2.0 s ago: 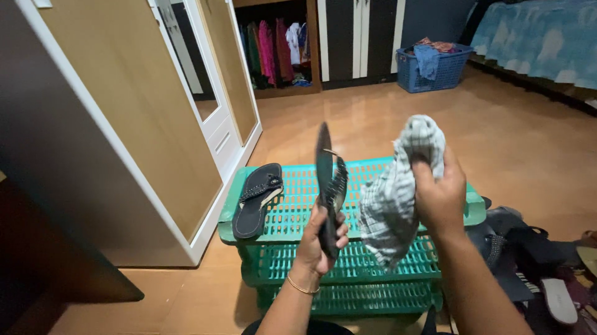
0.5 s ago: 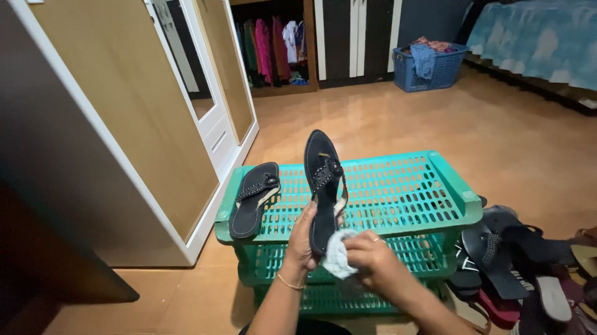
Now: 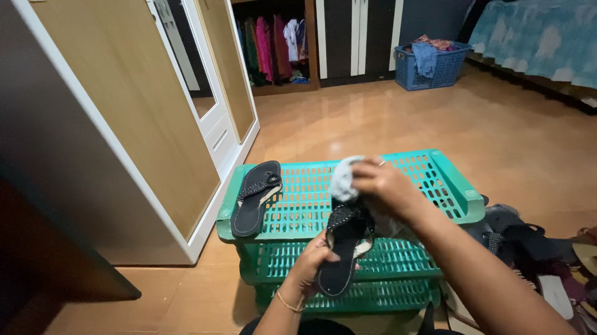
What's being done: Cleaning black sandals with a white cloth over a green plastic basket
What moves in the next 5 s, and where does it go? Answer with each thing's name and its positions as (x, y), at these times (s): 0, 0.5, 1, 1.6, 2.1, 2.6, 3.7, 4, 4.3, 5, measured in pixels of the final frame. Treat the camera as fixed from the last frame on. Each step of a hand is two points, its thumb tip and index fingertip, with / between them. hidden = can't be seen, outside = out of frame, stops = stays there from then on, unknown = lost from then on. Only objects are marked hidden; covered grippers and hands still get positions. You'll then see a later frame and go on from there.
white checked cloth: (353, 186) (362, 193) (341, 222) (331, 210) (345, 224) (369, 240) (367, 183) (388, 218) (348, 232) (338, 259)
flat black sandal: (343, 237) (336, 223) (338, 202) (327, 199) (318, 196) (331, 217) (340, 223) (328, 223) (336, 209) (310, 204)
left hand: (336, 258)/(344, 231) (329, 246)/(344, 237) (326, 221)/(343, 216) (324, 222)/(327, 206) (307, 207)/(327, 202) (325, 228)/(347, 233) (343, 249)/(348, 230) (332, 241)/(335, 231) (333, 237)/(347, 227) (310, 222)/(329, 220)
right hand: (355, 186)/(351, 187) (365, 226)/(355, 211) (345, 240)/(337, 230) (323, 225)/(331, 220) (341, 249)/(332, 237) (382, 241)/(366, 224) (380, 199)/(365, 193) (402, 220)/(402, 219) (341, 242)/(340, 238) (349, 276)/(338, 259)

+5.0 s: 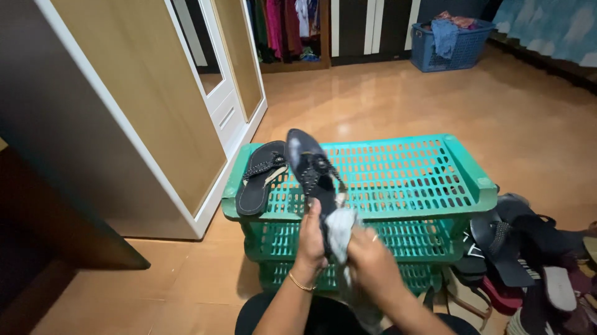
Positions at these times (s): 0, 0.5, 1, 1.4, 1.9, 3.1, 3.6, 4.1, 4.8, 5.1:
white checked cloth: (342, 240) (374, 253) (354, 211) (343, 207) (330, 207) (509, 311) (508, 298) outside (439, 286) (355, 209)
flat black sandal: (316, 186) (345, 186) (322, 169) (311, 174) (300, 175) (291, 171) stops
black studded wedge sandal: (500, 244) (500, 244) (500, 244) (500, 244) (500, 244) (488, 237) (494, 239) (511, 262) (373, 246) (363, 270)
left hand: (316, 203)/(334, 202) (336, 202)/(351, 202) (280, 175)/(279, 155) (275, 161)/(271, 152) (282, 153)/(270, 147) unknown
right hand: (352, 257)/(342, 240) (359, 204)/(360, 186) (328, 165)/(334, 170) (318, 170)/(323, 175) (304, 169)/(314, 172) (502, 267)/(524, 259) (498, 259)/(523, 257) (521, 289)/(548, 284) (445, 235)/(451, 215) (362, 213)/(360, 198)

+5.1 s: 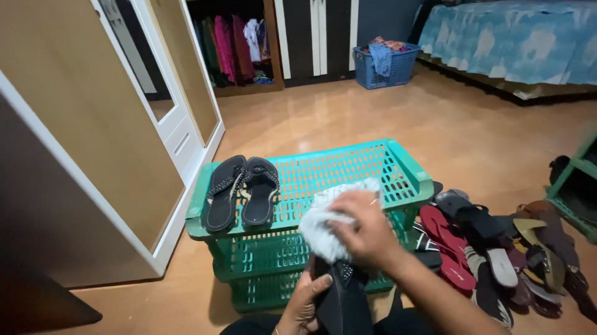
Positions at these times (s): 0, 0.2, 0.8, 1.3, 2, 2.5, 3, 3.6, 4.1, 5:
white checked cloth: (328, 221) (334, 213) (330, 192) (315, 174) (346, 196) (396, 234) (381, 245) (376, 265) (356, 164) (345, 190)
black studded wedge sandal: (340, 284) (334, 277) (337, 256) (336, 224) (327, 234) (340, 225) (337, 226) (326, 243) (328, 204) (318, 210)
left hand: (328, 273)/(325, 247) (323, 272)/(321, 244) (339, 261)/(326, 218) (314, 204)/(315, 187) (301, 219)/(311, 210) (311, 207)/(318, 202) (333, 250)/(327, 237) (346, 245)/(352, 219) (299, 186)/(349, 177) (298, 185)/(318, 181)
right hand: (336, 224)/(332, 210) (339, 227)/(326, 214) (337, 193)/(333, 188) (333, 196)/(314, 182) (353, 192)/(338, 186) (369, 175)/(371, 171) (371, 195)/(383, 189) (365, 204)/(372, 197) (355, 192)/(341, 177) (344, 204)/(334, 195)

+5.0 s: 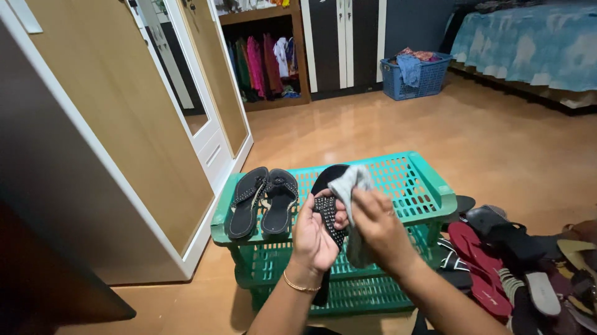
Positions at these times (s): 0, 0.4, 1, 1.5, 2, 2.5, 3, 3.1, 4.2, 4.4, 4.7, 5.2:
white checked cloth: (354, 200) (381, 209) (363, 190) (375, 197) (381, 236) (396, 238) (390, 213) (397, 211) (333, 216) (343, 205) (332, 212) (359, 220)
black studded wedge sandal: (330, 219) (335, 218) (334, 221) (329, 222) (345, 218) (357, 230) (336, 237) (334, 234) (338, 233) (336, 229) (338, 228) (337, 219)
left hand: (311, 195)/(330, 191) (314, 197)/(332, 194) (334, 209)/(344, 210) (326, 204)/(336, 205) (330, 200)/(339, 196) (313, 237)/(315, 230) (318, 240)/(345, 238) (319, 239)/(345, 234) (316, 228)/(328, 215) (321, 225)/(322, 207) (315, 217)/(324, 210) (318, 210)/(328, 200)
right hand: (353, 214)/(343, 204) (381, 204)/(380, 198) (362, 203)/(362, 203) (366, 188)/(364, 187) (373, 202)/(378, 175) (370, 182)/(373, 177) (407, 174)/(401, 172) (425, 174)/(422, 172) (349, 240)/(353, 239) (357, 231)/(351, 222) (353, 246)/(342, 237) (363, 243)/(345, 216)

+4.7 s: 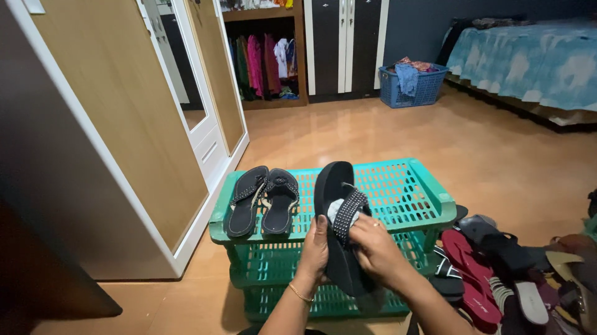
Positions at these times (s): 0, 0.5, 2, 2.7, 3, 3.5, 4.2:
white checked cloth: (338, 212) (365, 221) (365, 203) (391, 247) (383, 250) (378, 250) (395, 197)
black studded wedge sandal: (342, 228) (344, 219) (348, 208) (326, 192) (345, 198) (344, 199) (359, 247)
left hand: (321, 216)/(328, 210) (325, 210)/(334, 201) (344, 211)/(335, 188) (298, 197)/(302, 197) (311, 201)/(333, 194) (345, 216)/(336, 203) (343, 252)/(358, 238)
right hand: (358, 246)/(348, 237) (368, 243)/(351, 216) (355, 221)/(351, 221) (405, 256)/(391, 233) (396, 247)/(390, 237) (362, 262)/(373, 239) (388, 185)/(389, 165)

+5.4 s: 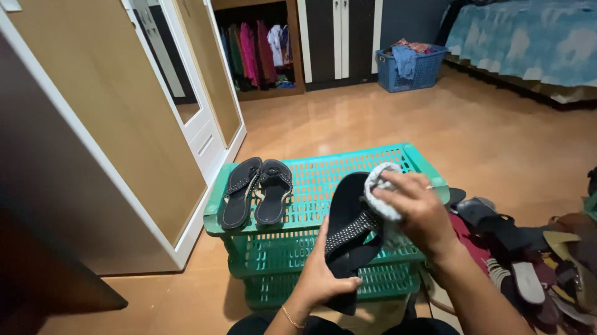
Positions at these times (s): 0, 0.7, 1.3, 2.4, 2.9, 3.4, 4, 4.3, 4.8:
white checked cloth: (383, 194) (408, 200) (402, 243) (373, 237) (371, 220) (379, 219) (400, 245) (408, 246) (406, 234)
black studded wedge sandal: (351, 237) (350, 223) (333, 243) (310, 243) (316, 242) (344, 238) (363, 229) (363, 244) (343, 233)
left hand: (361, 279)/(329, 214) (360, 260)/(346, 239) (344, 260)/(346, 254) (338, 242)/(336, 238) (324, 231)/(320, 228) (336, 232)/(331, 230) (351, 248)/(357, 241) (318, 254)/(329, 239) (330, 252)/(336, 230)
right hand: (388, 207)/(378, 189) (379, 202)/(386, 203) (381, 233)/(390, 227) (375, 249)/(363, 237) (375, 243)/(363, 231) (376, 233)/(374, 218) (386, 202)/(394, 200) (380, 194)/(389, 193) (420, 195)/(424, 184)

